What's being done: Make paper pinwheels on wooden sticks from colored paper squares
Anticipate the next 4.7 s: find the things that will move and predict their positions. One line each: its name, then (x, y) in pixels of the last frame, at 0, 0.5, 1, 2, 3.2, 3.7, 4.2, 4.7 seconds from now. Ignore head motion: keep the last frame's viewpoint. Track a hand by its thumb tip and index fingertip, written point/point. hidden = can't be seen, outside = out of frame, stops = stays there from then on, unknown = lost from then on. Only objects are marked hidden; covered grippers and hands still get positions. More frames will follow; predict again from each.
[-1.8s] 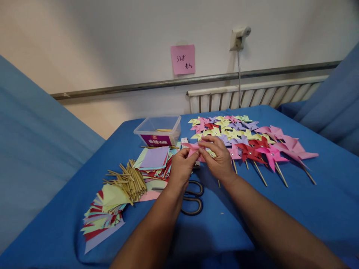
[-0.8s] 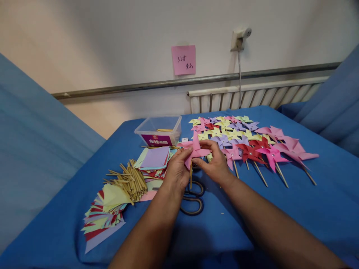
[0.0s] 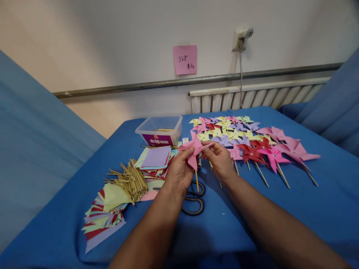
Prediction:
pink paper pinwheel on a wooden stick: (196, 148) (197, 147) (196, 148) (203, 149) stops
left hand: (197, 148)/(193, 146) (198, 148)/(197, 150) (197, 148)/(197, 146) (200, 148)/(201, 149) (205, 150)/(202, 150) (203, 150)/(201, 150) (204, 153)/(201, 147) (198, 144)/(199, 151)
right hand: (202, 149)/(203, 146) (201, 148)/(201, 152) (210, 143)/(204, 150) (205, 149)/(204, 147) stops

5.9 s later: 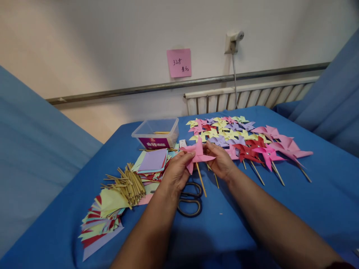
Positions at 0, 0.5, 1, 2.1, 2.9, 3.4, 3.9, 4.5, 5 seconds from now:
pink paper pinwheel on a wooden stick: (197, 155) (201, 158) (186, 148) (185, 145) (206, 155) (287, 150) (288, 148) (291, 149) (291, 156)
left hand: (198, 153)/(196, 151) (203, 156)/(201, 151) (188, 148)/(184, 147) (186, 146)/(183, 143) (208, 155)/(202, 154) (215, 159)/(211, 155) (216, 161)/(213, 158) (217, 163)/(214, 160) (186, 151)/(185, 149)
right hand: (207, 142)/(201, 146) (204, 147)/(205, 148) (193, 159)/(193, 160) (187, 161)/(191, 160) (203, 170)/(209, 174) (289, 166)/(288, 172) (294, 165)/(293, 170) (288, 162)/(286, 163) (196, 154)/(195, 160)

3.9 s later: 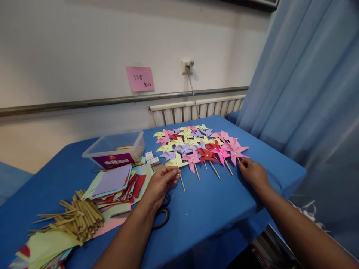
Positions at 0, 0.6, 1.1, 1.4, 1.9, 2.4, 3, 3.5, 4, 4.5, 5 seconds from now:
lavender paper square: (113, 181) (113, 181) (113, 181) (113, 181) (120, 181) (100, 172) (163, 161) (163, 158) (158, 164) (151, 165) (153, 166)
left hand: (179, 171)/(178, 169) (180, 173)/(179, 171) (151, 167)/(150, 166) (154, 173)/(155, 171) (129, 186)/(120, 185) (101, 174)/(100, 177) (154, 166)/(154, 166) (153, 163)/(158, 161) (156, 163)/(157, 161) (152, 164)/(150, 161) (158, 164)/(158, 161)
right hand: (240, 162)/(240, 166) (234, 161)/(234, 161) (161, 168)/(162, 174) (162, 172)/(164, 177) (158, 179)/(158, 184) (155, 181)/(156, 187) (175, 152)/(164, 158) (169, 159)/(169, 161) (162, 166)/(167, 173) (163, 176)/(157, 172) (162, 171)/(165, 175)

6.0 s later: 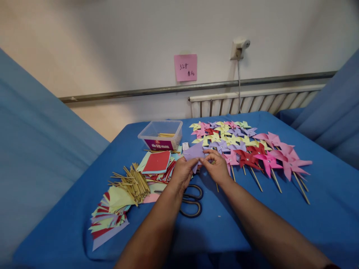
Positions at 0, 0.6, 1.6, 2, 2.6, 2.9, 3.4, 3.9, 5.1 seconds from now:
lavender paper square: (194, 155) (198, 157) (203, 155) (202, 156) (197, 155) (192, 152) (194, 152) (197, 154) (198, 155)
left hand: (202, 158)/(200, 153) (200, 162)/(200, 159) (203, 159)/(201, 159) (202, 158)/(198, 161) (199, 157)/(196, 159) (193, 155)/(191, 153) (195, 156)/(193, 156) (199, 158)/(195, 160) (201, 159)/(196, 163)
right hand: (201, 158)/(204, 164) (204, 156)/(211, 145) (205, 155)/(209, 151) (204, 156)/(208, 152) (205, 156)/(208, 147) (205, 162)/(204, 149) (200, 164)/(199, 161) (204, 159)/(205, 163) (203, 161)/(205, 164)

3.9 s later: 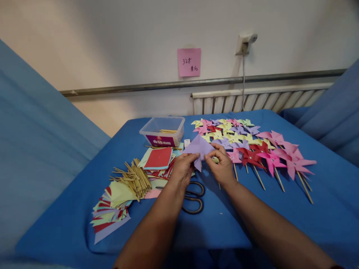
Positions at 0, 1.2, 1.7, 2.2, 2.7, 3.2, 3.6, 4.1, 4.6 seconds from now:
lavender paper square: (199, 150) (201, 152) (201, 152) (202, 155) (206, 158) (207, 154) (206, 154) (197, 149) (201, 152)
left hand: (202, 154)/(198, 157) (203, 156)/(198, 160) (203, 155)/(198, 159) (203, 158)/(197, 161) (205, 159)/(202, 160) (208, 155)/(205, 149) (205, 154)/(202, 151) (196, 151)/(194, 146) (204, 154)/(201, 150)
right hand: (206, 156)/(207, 159) (206, 157)/(208, 161) (207, 157)/(208, 160) (208, 154)/(213, 144) (204, 156)/(206, 150) (209, 152)/(210, 145) (212, 151)/(212, 146) (203, 161)/(202, 157) (206, 156)/(207, 159)

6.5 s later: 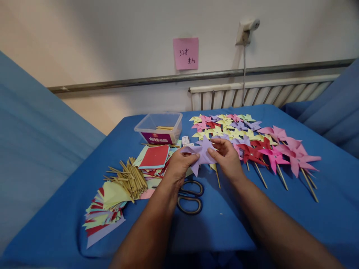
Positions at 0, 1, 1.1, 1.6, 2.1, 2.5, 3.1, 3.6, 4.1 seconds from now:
lavender paper square: (202, 153) (205, 151) (205, 151) (205, 152) (195, 149) (197, 150) (201, 151) stops
left hand: (203, 156)/(200, 149) (203, 153)/(199, 148) (204, 153)/(201, 149) (207, 154)/(206, 153) (193, 149)/(191, 143) (198, 151)/(196, 147) (204, 153)/(201, 149) stops

